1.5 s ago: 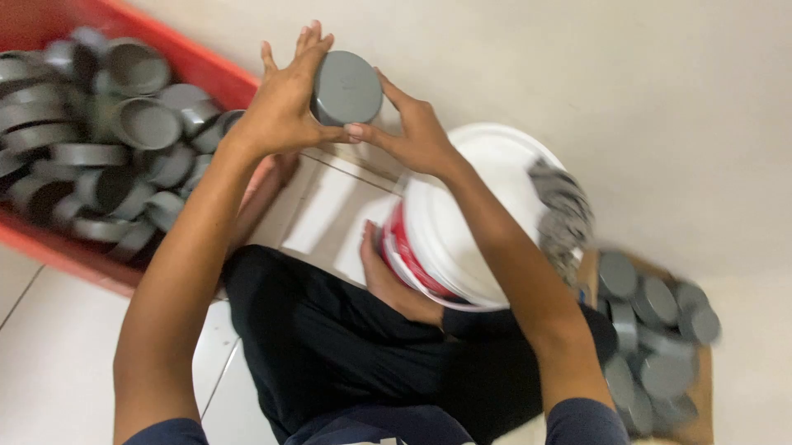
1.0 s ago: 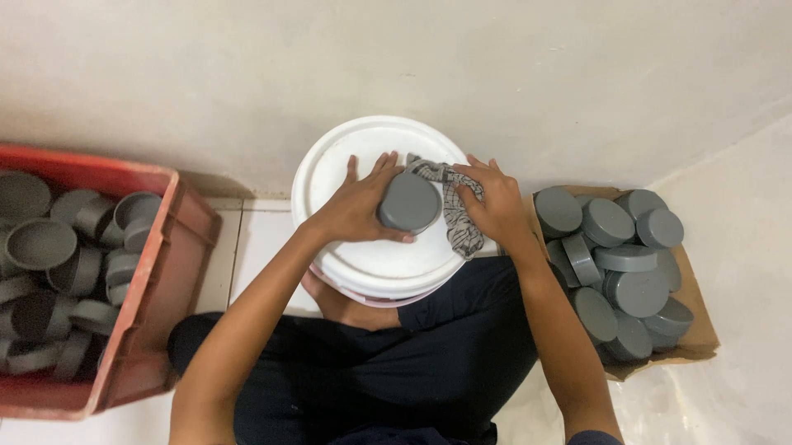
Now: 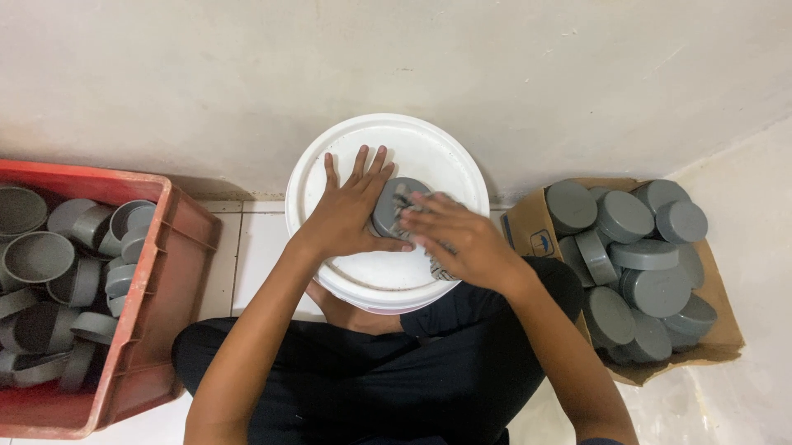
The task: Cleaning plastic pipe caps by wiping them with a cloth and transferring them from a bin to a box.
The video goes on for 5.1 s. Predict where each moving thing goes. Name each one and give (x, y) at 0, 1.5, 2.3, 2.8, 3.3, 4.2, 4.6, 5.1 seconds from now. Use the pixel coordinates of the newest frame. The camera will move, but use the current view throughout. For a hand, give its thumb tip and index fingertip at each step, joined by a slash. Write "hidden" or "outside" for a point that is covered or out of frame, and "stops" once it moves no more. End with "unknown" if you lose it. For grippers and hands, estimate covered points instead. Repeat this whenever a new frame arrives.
gray plastic pipe cap: (398, 206) (387, 209) (399, 206) (396, 203) (394, 211) (389, 208) (378, 207) (392, 199)
gray checkered cloth: (431, 229) (423, 205) (472, 244) (472, 244) (472, 244) (421, 237) (432, 209) (434, 217)
left hand: (413, 251)/(393, 168) (408, 250)/(388, 166) (406, 250)/(386, 164) (388, 246)/(387, 163) (402, 238)/(401, 157) (411, 233)/(406, 158) (399, 227)/(394, 152) (404, 220)/(385, 148)
right hand: (414, 238)/(400, 226) (389, 220)/(382, 197) (401, 238)/(412, 163) (405, 243)/(407, 167) (424, 238)/(397, 194) (416, 227)/(402, 214) (389, 223)/(376, 207) (406, 226)/(417, 189)

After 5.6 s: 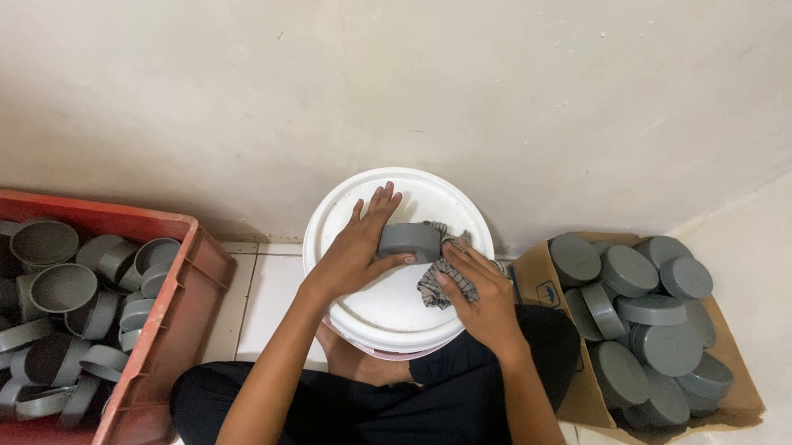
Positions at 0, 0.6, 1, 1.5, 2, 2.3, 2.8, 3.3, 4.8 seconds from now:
gray plastic pipe cap: (410, 241) (405, 243) (403, 246) (403, 257) (402, 257) (402, 243) (408, 247) (398, 246) (394, 253)
gray checkered cloth: (445, 269) (443, 275) (443, 282) (443, 282) (443, 282) (443, 282) (453, 265) (437, 243) (451, 248)
left hand: (415, 261)/(401, 196) (416, 260)/(402, 194) (398, 242)/(380, 237) (390, 292)/(387, 230) (399, 296)/(394, 219) (393, 276)/(404, 221) (427, 246)/(425, 208) (426, 289)/(412, 196) (422, 307)/(402, 198)
right hand: (437, 274)/(439, 248) (431, 231)/(432, 232) (428, 236)/(428, 235) (414, 292)/(421, 235) (415, 292)/(418, 233) (429, 254)/(421, 225) (450, 240)/(453, 214) (431, 237)/(418, 220) (394, 269)/(399, 226)

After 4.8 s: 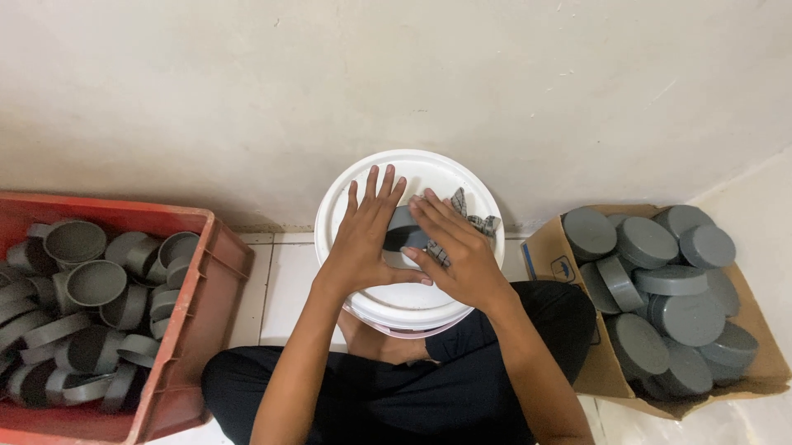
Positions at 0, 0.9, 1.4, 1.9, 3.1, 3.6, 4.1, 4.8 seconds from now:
gray plastic pipe cap: (402, 235) (402, 232) (412, 228) (414, 226) (423, 229) (413, 239) stops
gray checkered cloth: (455, 225) (468, 225) (463, 243) (461, 247) (463, 258) (463, 258) (476, 237) (424, 220)
left hand: (432, 286)/(408, 179) (427, 283)/(381, 175) (434, 284)/(402, 178) (434, 286)/(397, 182) (419, 199)/(397, 206) (417, 258)/(396, 213) (416, 293)/(406, 200) (422, 285)/(409, 202)
right hand: (403, 250)/(406, 207) (399, 264)/(400, 210) (432, 275)/(435, 223) (443, 264)/(439, 219) (444, 224)/(448, 225) (430, 257)/(436, 225) (487, 230)/(486, 228) (426, 232)/(419, 217)

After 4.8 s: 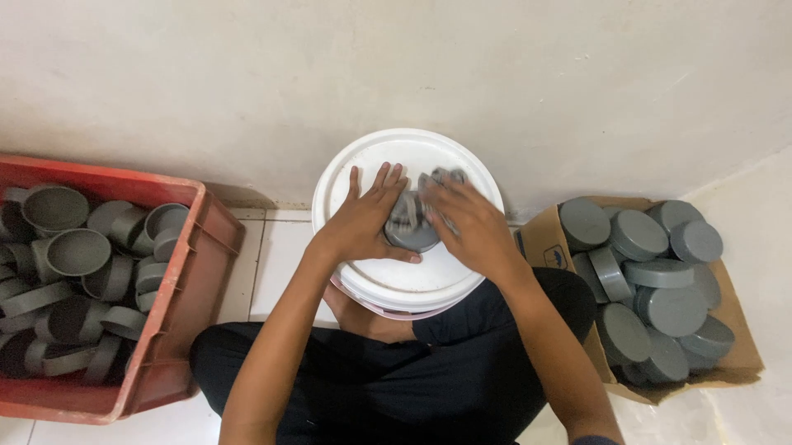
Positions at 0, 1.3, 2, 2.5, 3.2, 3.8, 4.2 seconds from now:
gray checkered cloth: (428, 201) (442, 204) (447, 194) (441, 198) (449, 204) (447, 210) (454, 200)
right hand: (427, 214)/(419, 198) (410, 250)/(409, 247) (409, 240)/(425, 208) (410, 246)/(417, 202) (379, 263)/(396, 213) (383, 269)/(393, 215) (389, 248)/(408, 207)

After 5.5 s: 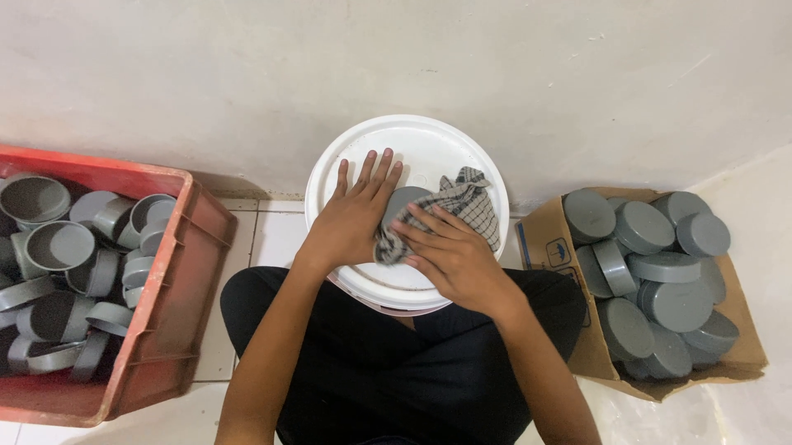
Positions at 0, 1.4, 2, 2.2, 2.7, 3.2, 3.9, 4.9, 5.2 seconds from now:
gray plastic pipe cap: (406, 213) (423, 214) (658, 257) (683, 283) (637, 329) stops
gray checkered cloth: (452, 215) (459, 185) stops
left hand: (402, 252)/(400, 164) (417, 259)/(411, 167) (636, 294)/(672, 201) (654, 307)/(695, 235) (621, 343)/(644, 294) (627, 319)/(663, 270) (257, 234)/(211, 131) (86, 281)/(7, 228) (91, 270)/(5, 229)
right hand: (401, 258)/(395, 240) (430, 259)/(461, 176) (652, 303)/(743, 240) (675, 320)/(751, 277) (630, 351)/(676, 328) (648, 339)/(708, 326) (244, 259)/(259, 167) (109, 256)/(59, 202) (108, 242)/(62, 210)

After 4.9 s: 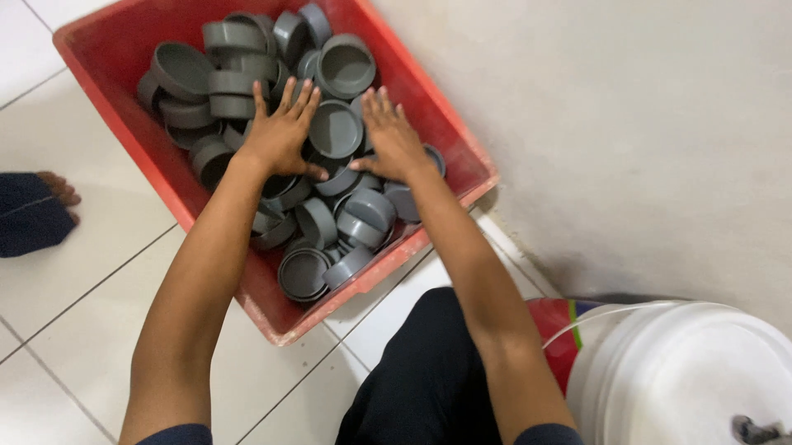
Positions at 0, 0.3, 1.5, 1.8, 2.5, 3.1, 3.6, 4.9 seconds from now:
gray checkered cloth: (761, 431) (761, 431) (761, 431) outside (717, 434) outside (735, 441) outside
gray plastic pipe cap: (335, 129) (337, 131) (695, 400) outside outside outside outside outside
left hand: (322, 176)/(315, 86) (330, 166)/(311, 83) (621, 424)/(705, 332) outside/(739, 405) outside/(767, 411) outside/(753, 408) outside/(745, 398) outside
right hand: (351, 167)/(364, 95) (360, 155)/(357, 101) outside outside outside outside outside/(715, 440) outside

